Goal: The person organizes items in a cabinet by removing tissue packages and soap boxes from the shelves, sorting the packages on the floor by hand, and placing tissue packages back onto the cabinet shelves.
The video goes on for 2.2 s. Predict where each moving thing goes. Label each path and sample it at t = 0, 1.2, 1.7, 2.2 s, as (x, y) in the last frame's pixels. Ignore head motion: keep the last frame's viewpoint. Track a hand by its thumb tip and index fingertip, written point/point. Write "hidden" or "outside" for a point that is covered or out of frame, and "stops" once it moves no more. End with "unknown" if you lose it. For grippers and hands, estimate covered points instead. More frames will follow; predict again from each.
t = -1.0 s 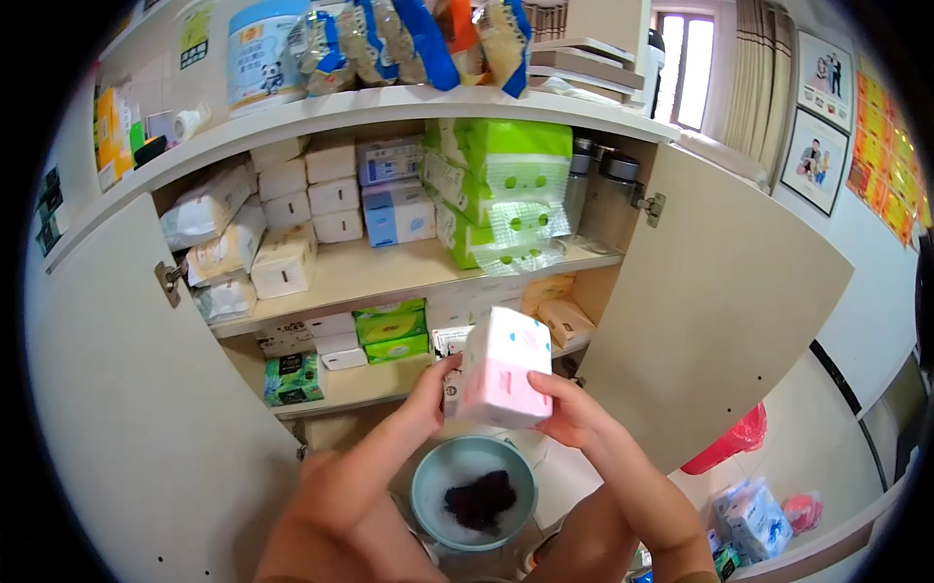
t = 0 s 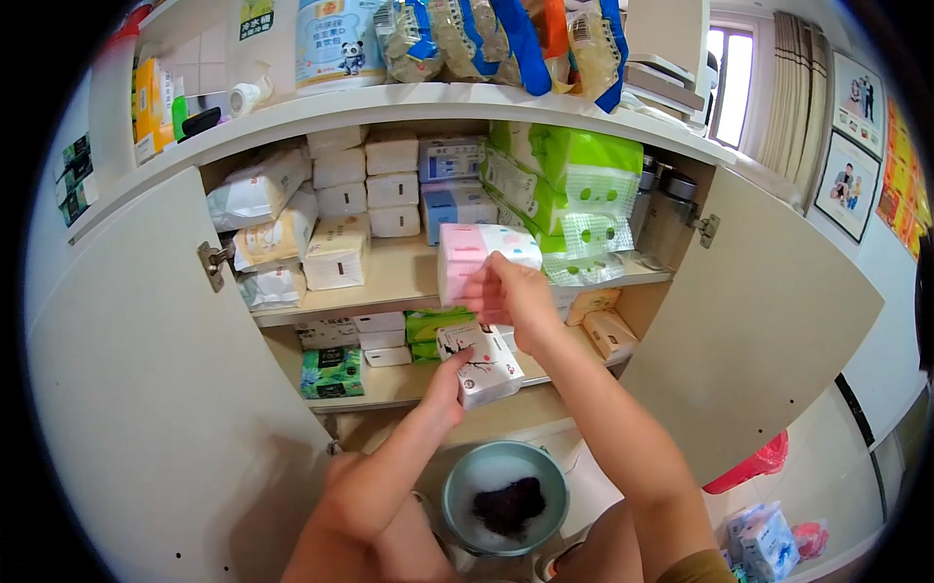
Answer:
pink and white tissue pack: (485, 259) (468, 233) stops
white tissue pack with black branch print: (480, 363) (500, 366) (493, 387) (517, 383)
left hand: (469, 346)/(479, 347) (489, 364)/(492, 360) (476, 374)/(485, 380) (498, 378)/(498, 385)
right hand: (495, 252)/(476, 274) (528, 375)/(520, 382) (521, 385)/(515, 393) (547, 373)/(544, 380)

